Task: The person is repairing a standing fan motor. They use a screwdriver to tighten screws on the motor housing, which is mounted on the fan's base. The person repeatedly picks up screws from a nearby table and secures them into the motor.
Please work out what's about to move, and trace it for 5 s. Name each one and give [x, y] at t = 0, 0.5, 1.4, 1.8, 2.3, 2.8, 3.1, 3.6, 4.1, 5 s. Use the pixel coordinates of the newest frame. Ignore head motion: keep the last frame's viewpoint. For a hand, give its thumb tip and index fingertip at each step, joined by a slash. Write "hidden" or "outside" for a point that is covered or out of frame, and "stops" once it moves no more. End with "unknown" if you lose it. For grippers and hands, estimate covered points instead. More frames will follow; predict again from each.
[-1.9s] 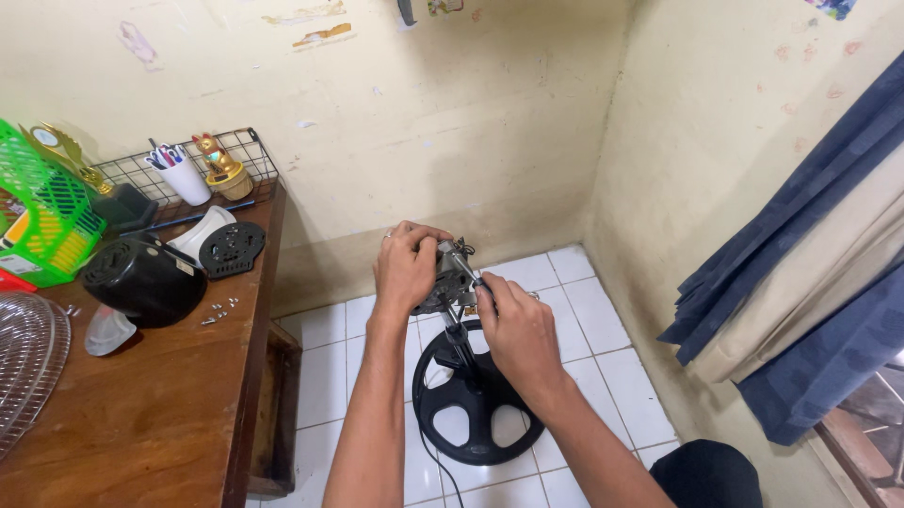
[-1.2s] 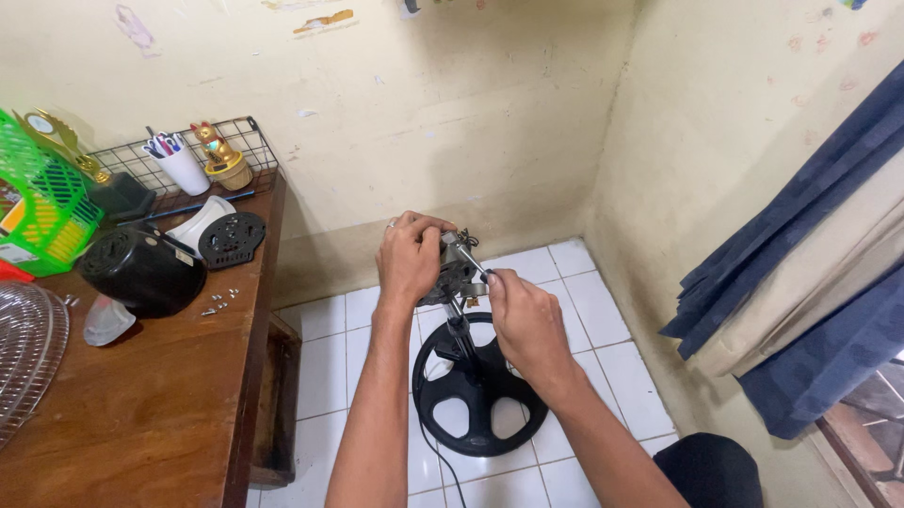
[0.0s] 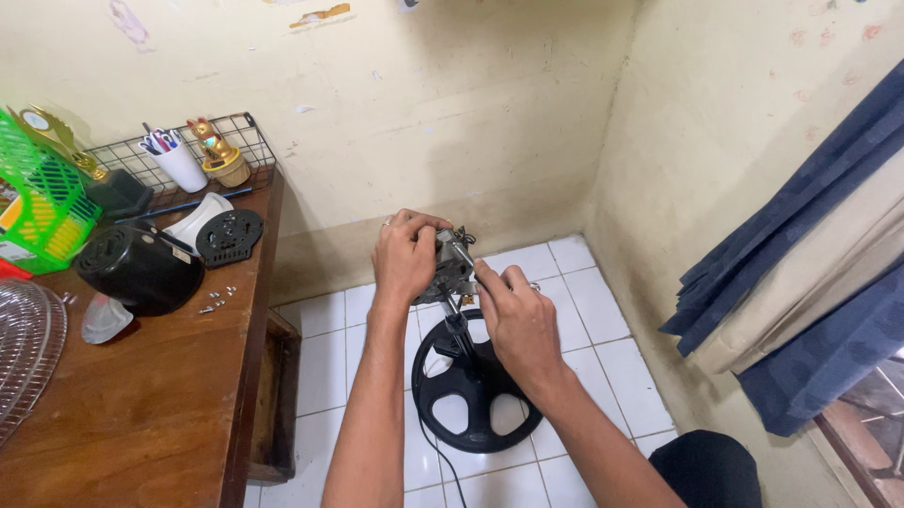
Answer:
right hand: [478, 289]/[477, 262] [486, 279]/[489, 274] [478, 280]/[488, 277] [475, 292]/[477, 267] [477, 287]/[485, 272] [478, 275]/[490, 286] [477, 286]/[487, 272] [481, 280]/[487, 279] [469, 293]/[477, 268] [479, 275]/[488, 259]

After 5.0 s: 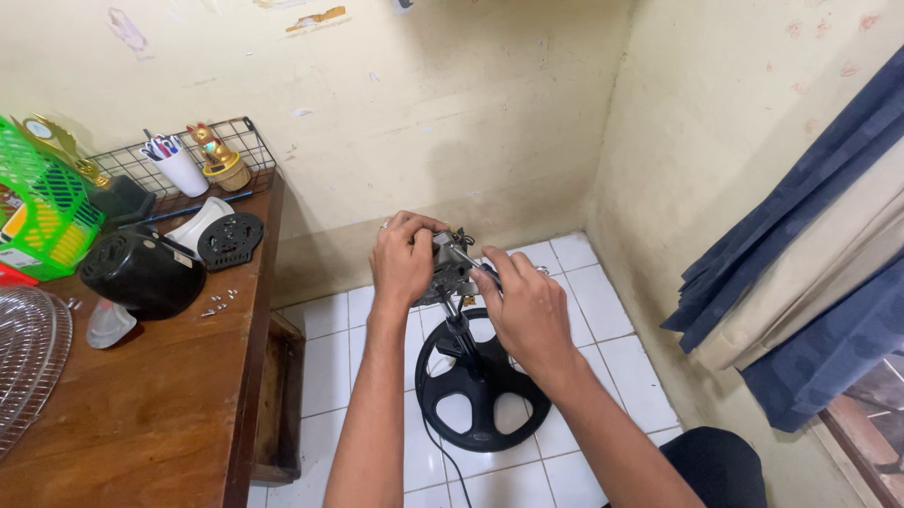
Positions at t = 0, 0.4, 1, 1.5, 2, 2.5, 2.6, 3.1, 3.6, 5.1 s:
black-handled screwdriver: [482, 270] [479, 275] [481, 271] [476, 276] [477, 275] [480, 271] [480, 271] [476, 274] [483, 242] [480, 257]
left hand: [421, 229]/[440, 230] [421, 230]/[440, 231] [421, 230]/[441, 230] [421, 230]/[440, 231] [419, 230]/[440, 231] [426, 228]/[441, 229] [428, 227]/[441, 228] [436, 223]/[440, 225] [433, 225]/[442, 227] [438, 219]/[436, 221]
right hand: [478, 274]/[487, 257] [476, 282]/[482, 269] [482, 274]/[490, 276] [473, 290]/[479, 267] [475, 285]/[480, 267] [482, 273]/[485, 262] [480, 278]/[483, 263] [477, 292]/[476, 267] [458, 253]/[472, 247] [462, 255]/[467, 255]

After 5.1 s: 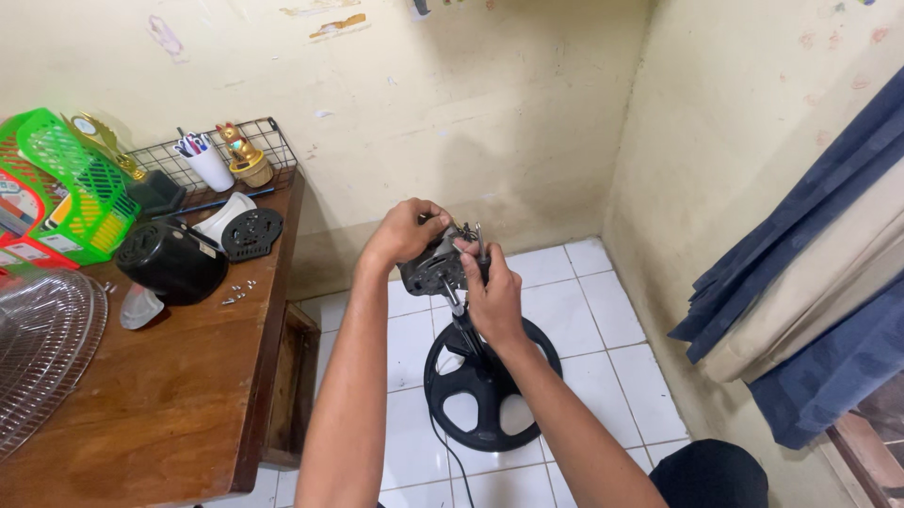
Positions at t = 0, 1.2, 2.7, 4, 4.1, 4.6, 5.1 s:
black-handled screwdriver: [483, 257] [523, 394] [520, 387] [531, 397] [531, 393] [519, 394] [519, 395]
left hand: [446, 220]/[444, 222] [464, 387]/[467, 378] [478, 397]/[471, 381] [476, 401]/[474, 386] [478, 404]/[477, 387] [474, 399]/[473, 385] [465, 393]/[472, 387]
right hand: [465, 254]/[471, 255] [490, 385]/[491, 373] [489, 382]/[495, 385] [493, 395]/[493, 387] [494, 392]/[494, 386] [485, 393]/[489, 382] [486, 392]/[491, 383]

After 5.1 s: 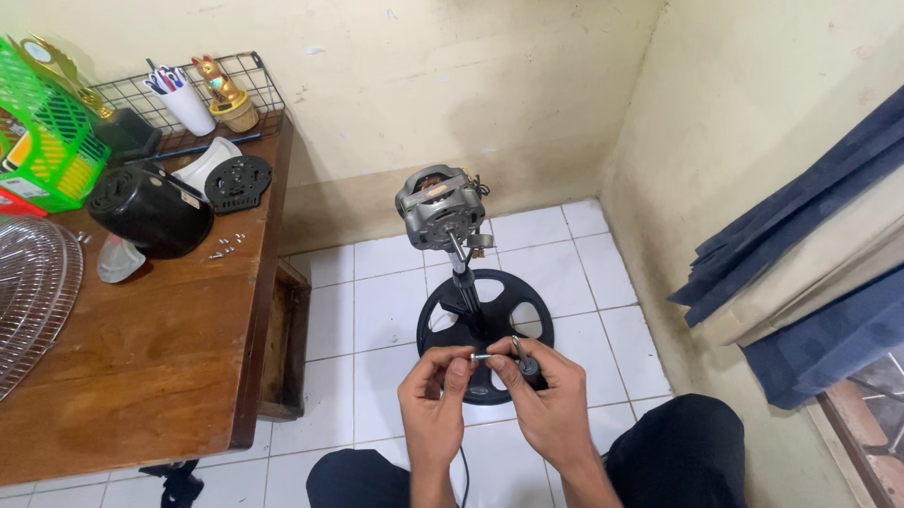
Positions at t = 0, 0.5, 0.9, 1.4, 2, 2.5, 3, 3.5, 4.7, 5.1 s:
black-handled screwdriver: [525, 361] [525, 360] [521, 364] [522, 360] [532, 362] [525, 361] [527, 362] [531, 362] [532, 361] [547, 358]
left hand: [467, 359]/[473, 352] [467, 363]/[469, 346] [475, 363]/[477, 359] [481, 368]/[478, 354] [479, 373]/[470, 346] [481, 366]/[477, 354] [479, 365]/[476, 358] [476, 365]/[472, 348] [489, 366]/[484, 353] [486, 366]/[481, 354]
right hand: [491, 359]/[495, 349] [491, 359]/[496, 349] [490, 361]/[494, 350] [491, 354]/[496, 358] [495, 363]/[494, 358] [491, 362]/[492, 356] [494, 361]/[493, 356] [498, 360]/[497, 354] [503, 358]/[503, 359] [512, 354]/[507, 345]

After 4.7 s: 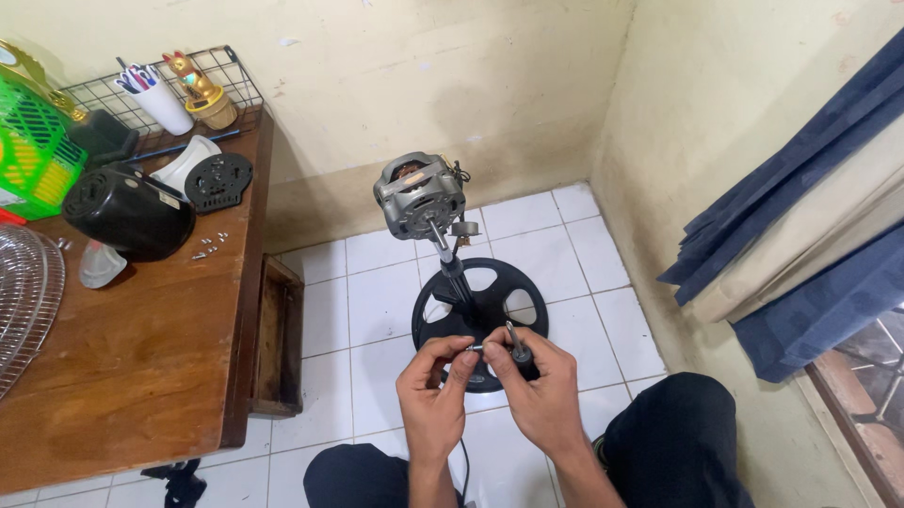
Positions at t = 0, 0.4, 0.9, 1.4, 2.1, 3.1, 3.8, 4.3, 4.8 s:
black-handled screwdriver: [518, 349] [533, 345] [524, 349] [518, 353] [518, 347] [512, 348] [448, 338] [299, 297] [187, 255]
silver bolt: [476, 347] [478, 347] [479, 350] [474, 351] [475, 345] [469, 341] [397, 345] [257, 310] [164, 267]
left hand: [476, 355]/[471, 342] [473, 356]/[468, 344] [482, 363]/[470, 339] [478, 357]/[474, 346] [474, 350]/[470, 346] [466, 347]/[477, 341] [389, 348]/[398, 340] [255, 317]/[259, 304] [160, 273]/[154, 267]
right hand: [489, 347]/[490, 348] [499, 342]/[494, 334] [491, 348]/[494, 347] [486, 349]/[489, 348] [484, 344]/[486, 342] [487, 347]/[475, 359] [411, 351]/[412, 342] [267, 310]/[274, 307] [170, 266]/[183, 257]

